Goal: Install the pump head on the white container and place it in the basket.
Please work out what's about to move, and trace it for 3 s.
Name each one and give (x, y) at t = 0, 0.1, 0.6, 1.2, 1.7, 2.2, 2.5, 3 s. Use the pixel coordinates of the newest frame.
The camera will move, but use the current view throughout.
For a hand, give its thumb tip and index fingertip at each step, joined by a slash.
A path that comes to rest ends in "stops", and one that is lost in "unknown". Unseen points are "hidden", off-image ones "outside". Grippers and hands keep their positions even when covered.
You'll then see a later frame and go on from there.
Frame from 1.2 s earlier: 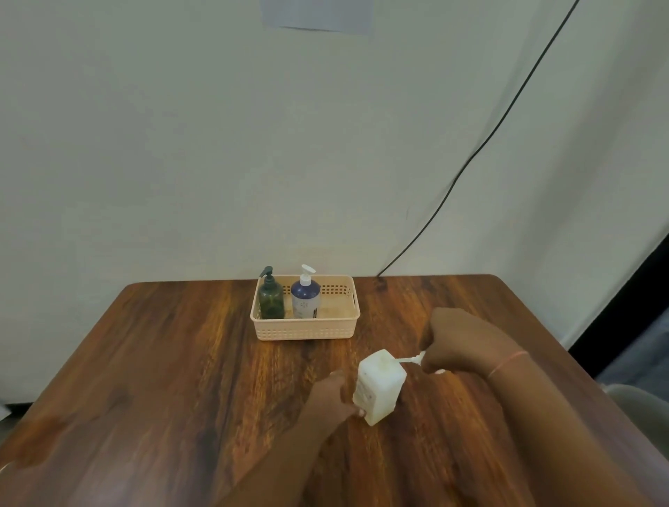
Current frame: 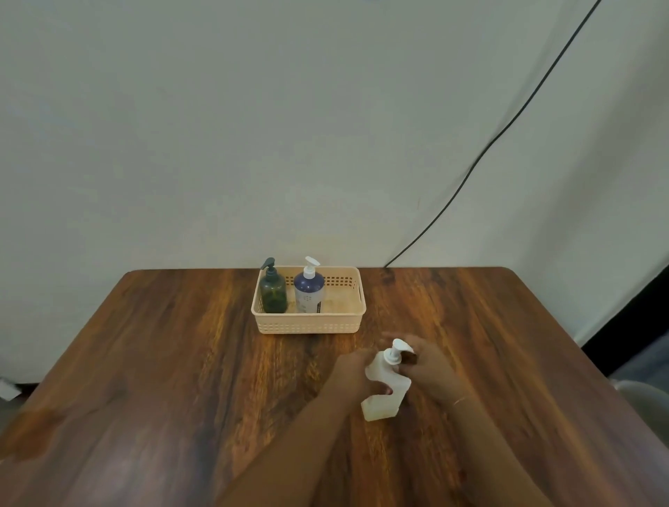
white square container: (388, 390) (388, 390) (386, 389) (384, 390) (386, 391) (386, 383) (391, 354) (388, 295)
white pump head: (396, 350) (396, 350) (395, 352) (390, 349) (396, 350) (396, 353) (400, 323) (396, 269)
left hand: (392, 388)/(376, 351) (390, 388)/(377, 352) (393, 387)/(379, 351) (391, 388)/(381, 353) (395, 387)/(379, 349) (394, 403)/(378, 376) (405, 374)/(389, 347) (383, 309)/(386, 288)
right hand: (393, 367)/(386, 341) (389, 365)/(392, 338) (389, 369)/(399, 334) (381, 376)/(386, 331) (388, 373)/(389, 351) (398, 404)/(399, 360) (400, 364)/(397, 347) (395, 301)/(396, 291)

